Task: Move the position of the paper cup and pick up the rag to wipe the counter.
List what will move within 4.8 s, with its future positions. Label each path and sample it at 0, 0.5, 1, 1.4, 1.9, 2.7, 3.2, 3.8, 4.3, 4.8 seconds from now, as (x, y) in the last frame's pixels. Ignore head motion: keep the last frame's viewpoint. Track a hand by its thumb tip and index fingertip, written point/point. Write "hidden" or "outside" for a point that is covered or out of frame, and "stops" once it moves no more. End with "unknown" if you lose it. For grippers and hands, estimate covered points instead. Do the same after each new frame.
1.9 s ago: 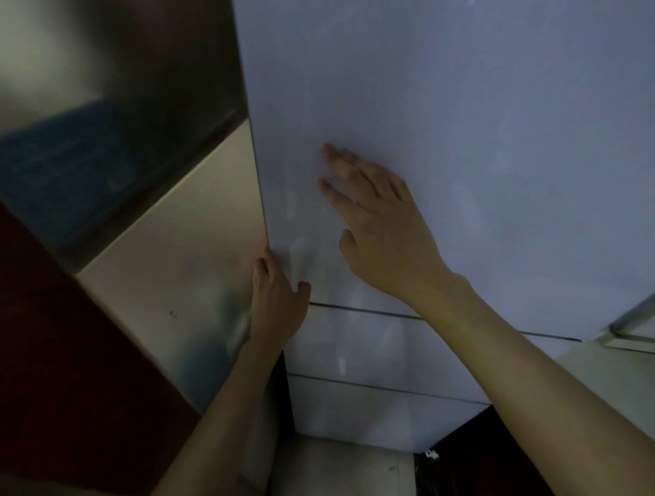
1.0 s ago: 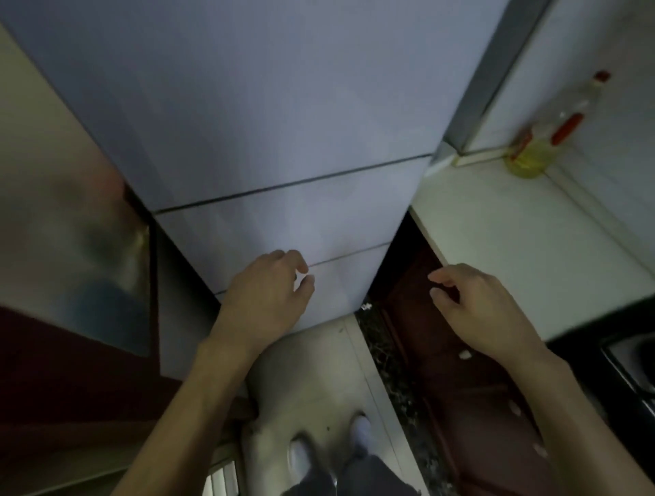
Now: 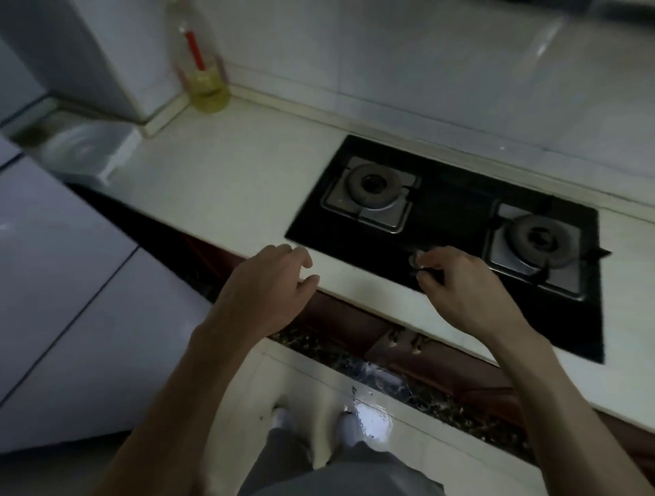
left hand: (319, 268)/(313, 257) (463, 284)/(460, 271) outside outside outside outside outside outside outside outside
right hand: (423, 269)/(418, 258) (584, 386)/(578, 372) outside outside outside outside outside outside outside outside

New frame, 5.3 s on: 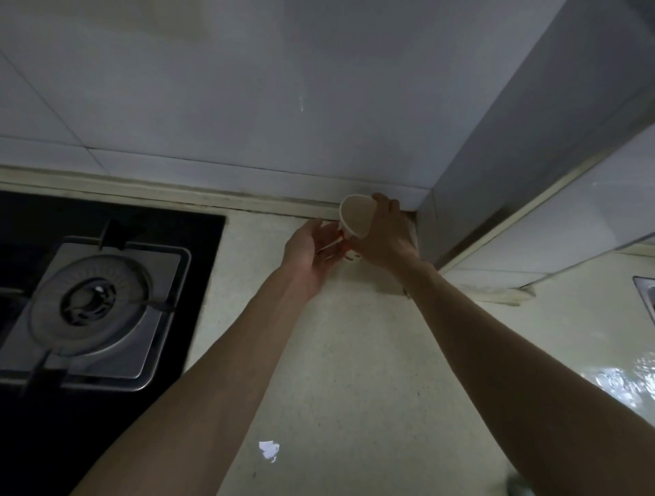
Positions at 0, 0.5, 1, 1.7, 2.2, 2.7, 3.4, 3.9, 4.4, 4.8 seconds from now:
white and red paper cup: (356, 220) (362, 233) stops
blue-grey rag: (518, 486) (518, 486) (518, 486) (518, 486) (518, 486) (532, 494) outside outside outside (650, 373)
left hand: (323, 225)/(339, 230) (307, 240)/(323, 244) (404, 488)/(392, 479) outside outside outside outside outside outside (654, 434)/(638, 398)
right hand: (342, 233)/(373, 193) (417, 260)/(425, 232) outside outside outside outside outside outside outside outside

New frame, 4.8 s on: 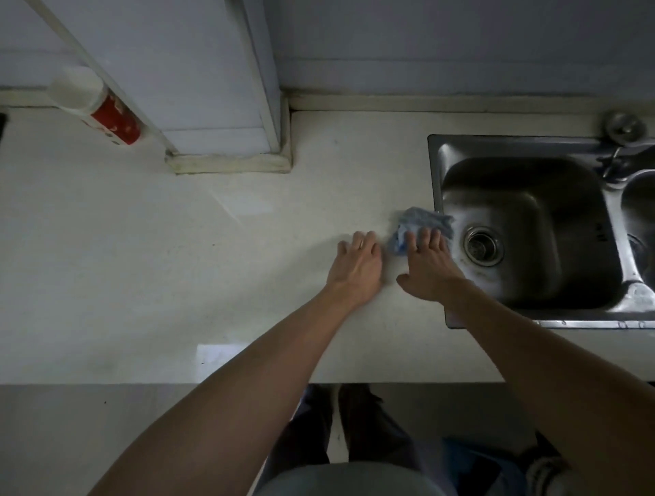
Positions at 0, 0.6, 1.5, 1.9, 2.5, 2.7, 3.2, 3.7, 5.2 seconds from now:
blue-grey rag: (423, 229) (414, 134) (374, 122) (372, 132) (375, 264) (384, 315) (378, 358) (349, 349) (337, 120)
left hand: (371, 272)/(373, 245) (368, 231)/(367, 203) (371, 235)/(370, 206) (363, 252)/(362, 224) (329, 359)/(332, 334) (317, 380)/(314, 345) (296, 401)/(299, 361) (297, 395)/(301, 368) (282, 264)/(278, 228)
right hand: (397, 275)/(410, 227) (393, 173)/(401, 132) (349, 148)/(366, 126) (350, 167)/(362, 138) (360, 315)/(359, 266) (365, 373)/(369, 317) (344, 413)/(360, 358) (310, 401)/(329, 350) (315, 151)/(326, 117)

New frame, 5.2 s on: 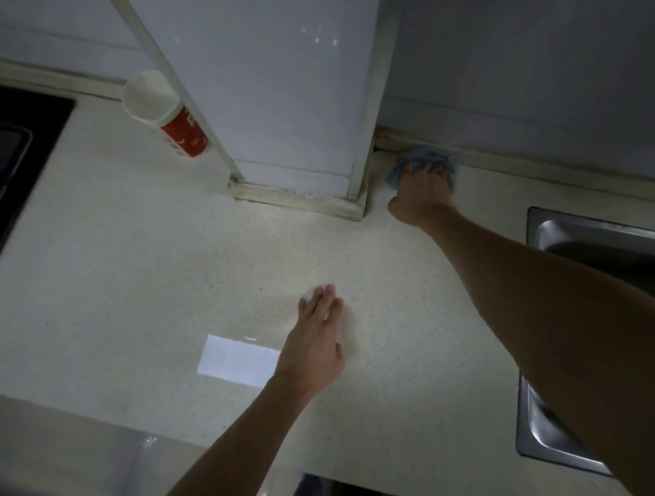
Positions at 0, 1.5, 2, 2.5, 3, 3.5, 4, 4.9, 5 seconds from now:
blue-grey rag: (423, 169) (342, 400) (289, 467) (284, 421) (324, 281) (337, 230) (290, 224) (241, 387) (236, 409)
left hand: (335, 334)/(338, 289) (259, 468)/(276, 430) outside/(220, 445) (201, 470)/(210, 454) (220, 349)/(244, 313) (222, 327)/(243, 287) (228, 333)/(242, 291) (150, 460)/(171, 415) (147, 465)/(168, 421)
right hand: (393, 202)/(413, 165) (329, 452)/(322, 391) outside/(276, 446) (258, 470)/(272, 403) (302, 322)/(311, 274) (309, 250)/(329, 238) (260, 250)/(283, 220) (218, 431)/(230, 376) (210, 450)/(226, 394)

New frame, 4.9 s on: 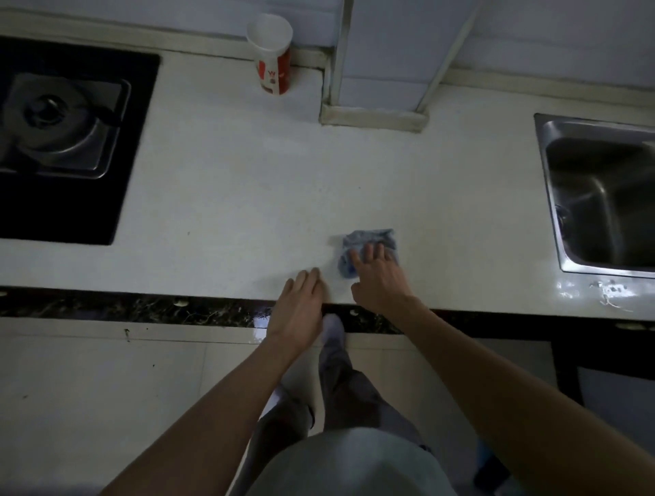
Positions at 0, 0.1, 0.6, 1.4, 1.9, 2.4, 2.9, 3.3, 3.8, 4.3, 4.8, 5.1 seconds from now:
blue-grey rag: (367, 251) (369, 266) (327, 286) (328, 208) (330, 132) (326, 134) (307, 230) (270, 285) (274, 274) (290, 172) (295, 99) (297, 75)
left hand: (315, 309)/(318, 280) (314, 312)/(318, 283) (285, 321)/(287, 293) (251, 269)/(260, 260) (244, 221)/(254, 198) (249, 233)/(255, 210) (225, 299)/(239, 263) (220, 296)/(239, 261) (228, 274)/(237, 262) (243, 209)/(250, 197) (247, 194)/(255, 176) (252, 200)/(255, 177)
right hand: (358, 284)/(353, 249) (355, 299)/(355, 261) (303, 318)/(313, 279) (308, 237)/(317, 209) (311, 158)/(319, 134) (307, 160)/(317, 134) (290, 258)/(296, 229) (243, 307)/(267, 279) (248, 296)/(265, 263) (271, 202)/(280, 165) (281, 131)/(285, 105) (285, 105)/(288, 77)

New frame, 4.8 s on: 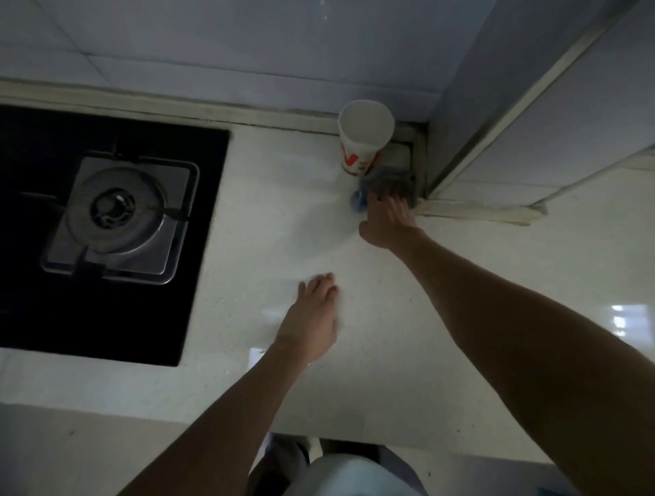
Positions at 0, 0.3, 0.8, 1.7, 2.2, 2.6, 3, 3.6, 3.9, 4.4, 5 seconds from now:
blue-grey rag: (384, 189) (386, 158) (387, 151) (346, 332) (316, 426) (320, 410) (343, 298) (352, 179) (353, 178) (320, 244) (271, 405)
left hand: (330, 313)/(335, 284) (333, 316)/(335, 281) (331, 313)/(337, 278) (266, 454)/(281, 428) (255, 478)/(271, 443) (259, 447)/(272, 424) (257, 379)/(271, 350) (284, 321)/(289, 292) (282, 325)/(291, 293) (260, 362)/(274, 326) (209, 457)/(220, 418)
right hand: (366, 226)/(369, 192) (369, 193)/(373, 157) (372, 182)/(376, 156) (329, 374)/(336, 321) (288, 471)/(307, 412) (291, 447)/(311, 395) (322, 334)/(332, 286) (336, 214)/(341, 182) (338, 212)/(342, 180) (305, 282)/(308, 236) (246, 445)/(261, 392)

